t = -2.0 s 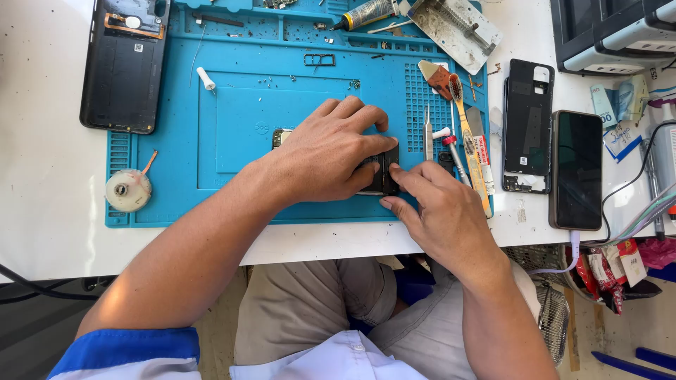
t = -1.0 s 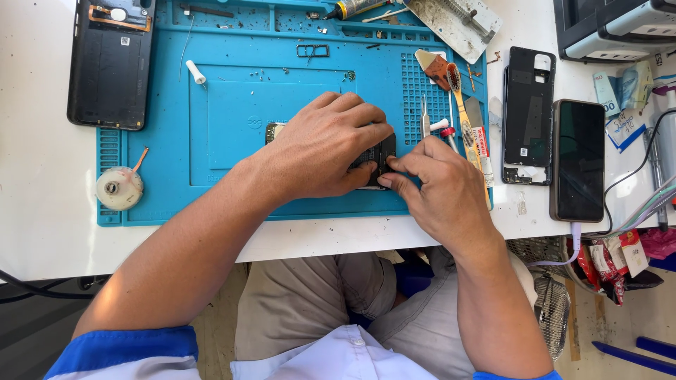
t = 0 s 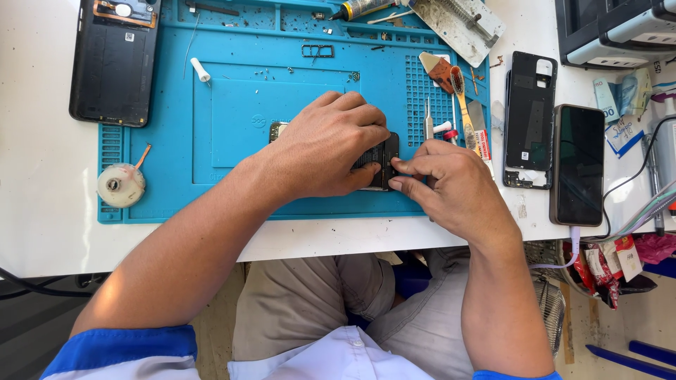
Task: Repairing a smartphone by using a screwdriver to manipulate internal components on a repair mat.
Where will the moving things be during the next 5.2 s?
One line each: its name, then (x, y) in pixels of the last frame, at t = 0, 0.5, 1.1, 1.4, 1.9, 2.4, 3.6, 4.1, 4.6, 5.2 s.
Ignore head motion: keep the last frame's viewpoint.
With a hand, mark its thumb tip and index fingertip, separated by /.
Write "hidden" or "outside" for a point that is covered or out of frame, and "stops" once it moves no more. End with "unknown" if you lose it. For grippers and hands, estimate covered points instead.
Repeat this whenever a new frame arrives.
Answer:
right hand: (397, 177)/(392, 169) (397, 179)/(393, 166) (402, 179)/(394, 165) (400, 178)/(397, 169) (400, 180)/(396, 174) (404, 179)/(395, 171) (395, 181)/(395, 150) (396, 179)/(391, 156) stops

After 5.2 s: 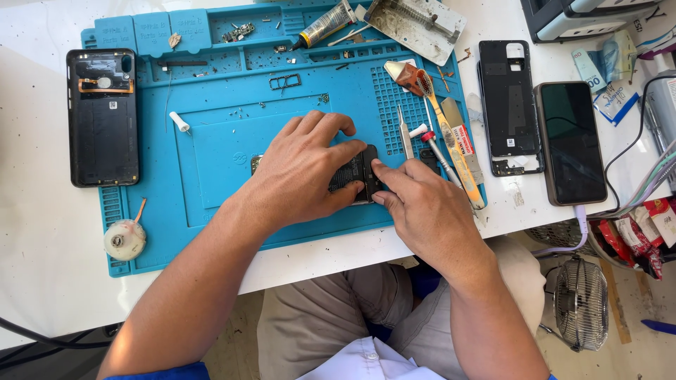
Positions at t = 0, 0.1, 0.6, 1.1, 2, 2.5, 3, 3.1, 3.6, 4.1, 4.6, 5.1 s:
opened black smartphone: (350, 174) (350, 174) (350, 174) (352, 174) (335, 158) (339, 166) (339, 171) (338, 171) (339, 169) (339, 168) (340, 195) (344, 194)
left hand: (355, 187)/(355, 155) (358, 185)/(354, 149) (359, 211)/(350, 150) (372, 203)/(360, 142) (372, 161)/(352, 109) (371, 173)/(347, 123) (369, 174)/(338, 152) (369, 173)/(338, 151) (370, 172)/(335, 155) (372, 175)/(348, 138) (357, 158)/(355, 162) (358, 168)/(341, 166)
right hand: (380, 191)/(373, 172) (380, 191)/(373, 172) (379, 193)/(377, 167) (381, 195)/(383, 175) (379, 196)/(364, 190) (380, 198)/(374, 221) (379, 194)/(379, 217) (378, 192)/(379, 215) (381, 192)/(384, 215) (379, 190)/(376, 213) (372, 207)/(385, 233) (449, 169)/(447, 163)

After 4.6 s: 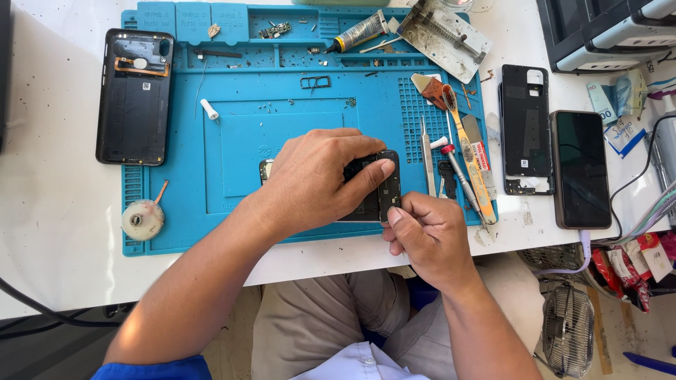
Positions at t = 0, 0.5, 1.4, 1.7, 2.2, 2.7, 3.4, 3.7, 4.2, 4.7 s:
opened black smartphone: (365, 195) (366, 197) (364, 192) (374, 192) (365, 193) (323, 192) stops
silver screwdriver with red cap: (462, 177) (462, 177) (456, 168) (455, 169) (487, 167) (456, 165) (386, 129) (347, 131) (319, 129) (318, 127)
left hand: (388, 161)/(381, 165) (382, 172)/(363, 169) (361, 230)/(364, 162) (362, 227)/(363, 163) (373, 217)/(364, 163) (290, 100)/(286, 96) (293, 98)/(288, 102) (277, 85)/(275, 89) (275, 70)/(273, 73) (249, 50)/(255, 56)
right hand: (393, 210)/(402, 238) (470, 182)/(467, 176) (460, 182)/(461, 176) (461, 183)/(461, 180) (493, 170)/(483, 171) (452, 164)/(508, 135) (411, 156)/(400, 135) (365, 154)/(352, 129) (333, 157)/(321, 128) (327, 158)/(319, 123)

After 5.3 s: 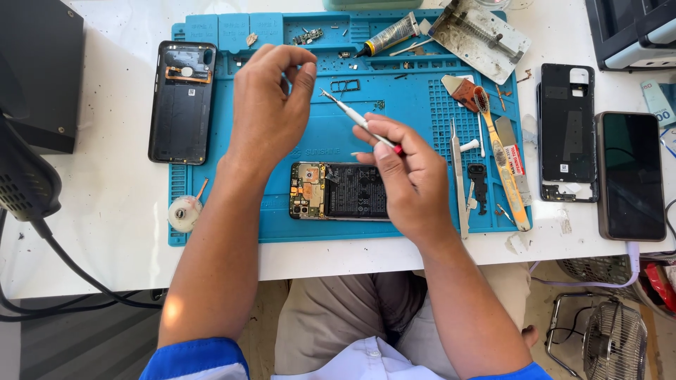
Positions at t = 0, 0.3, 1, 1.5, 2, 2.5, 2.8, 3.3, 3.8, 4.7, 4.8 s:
silver screwdriver with red cap: (362, 122) (394, 116) (488, 157) (498, 165) (500, 164) (498, 165) (498, 164) (499, 163) (462, 171) (448, 172) (447, 173)
tiny screw: hidden (344, 88) (417, 165) (424, 169) (422, 166) (419, 166) (420, 168) (427, 177) (417, 187) stops
left hand: (311, 64)/(317, 65) (340, 91)/(351, 80) (415, 174)/(415, 167) (416, 174)/(423, 169) (412, 162)/(419, 173) (411, 161)/(417, 179) (416, 165)/(414, 179) (418, 173)/(429, 174) (403, 178)/(413, 163) stops
right hand: (379, 146)/(366, 127) (418, 131)/(409, 121) (508, 148)/(547, 126) (517, 156)/(556, 135) (521, 157)/(565, 138) (516, 158)/(558, 138) (500, 166)/(567, 129) (493, 162)/(569, 125) (452, 173)/(490, 133) (442, 181)/(466, 138) (436, 179)/(464, 140)

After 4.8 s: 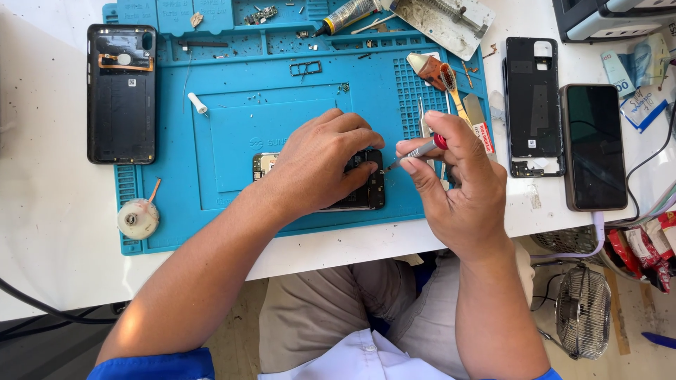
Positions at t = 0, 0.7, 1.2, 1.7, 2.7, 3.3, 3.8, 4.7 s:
silver screwdriver with red cap: (416, 154) (415, 151) (417, 151) (417, 151) (416, 152) (419, 150) (417, 149) (441, 139)
left hand: (373, 167)/(382, 146) (373, 168)/(383, 152) (373, 168)/(382, 152) (373, 167)/(381, 155) (376, 165)/(382, 151) (373, 165)/(379, 153) (374, 166)/(379, 153) (385, 171)/(380, 167)
right hand: (406, 162)/(431, 118) (411, 154)/(429, 115) (413, 151)/(426, 116) (414, 148)/(433, 114) (394, 163)/(418, 125) (397, 160)/(423, 120) (407, 159)/(424, 121) (431, 142)/(477, 90)

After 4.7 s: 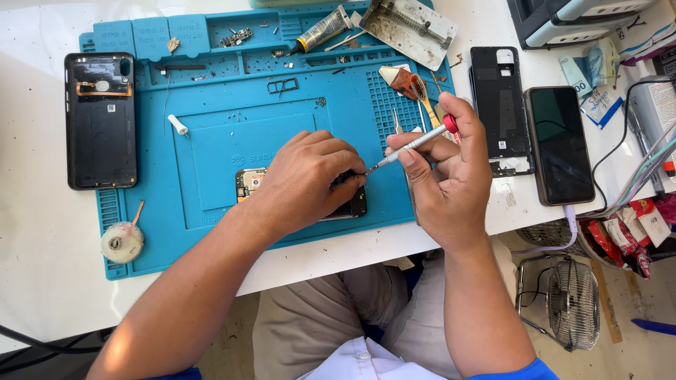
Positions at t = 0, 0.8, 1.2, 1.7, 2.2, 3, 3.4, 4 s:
silver screwdriver with red cap: (413, 147) (421, 144) (418, 146) (414, 151) (414, 151) (405, 163) (399, 164) (393, 167)
left hand: (365, 180)/(360, 176) (349, 177)/(357, 172) (349, 179)/(356, 173) (348, 177)/(354, 173) stops
right hand: (404, 150)/(442, 99) (413, 148)/(462, 98) (410, 150)/(455, 101) (407, 157)/(446, 111) (406, 159)/(446, 112) (400, 171)/(421, 121) (393, 172)/(411, 126) (370, 185)/(394, 144)

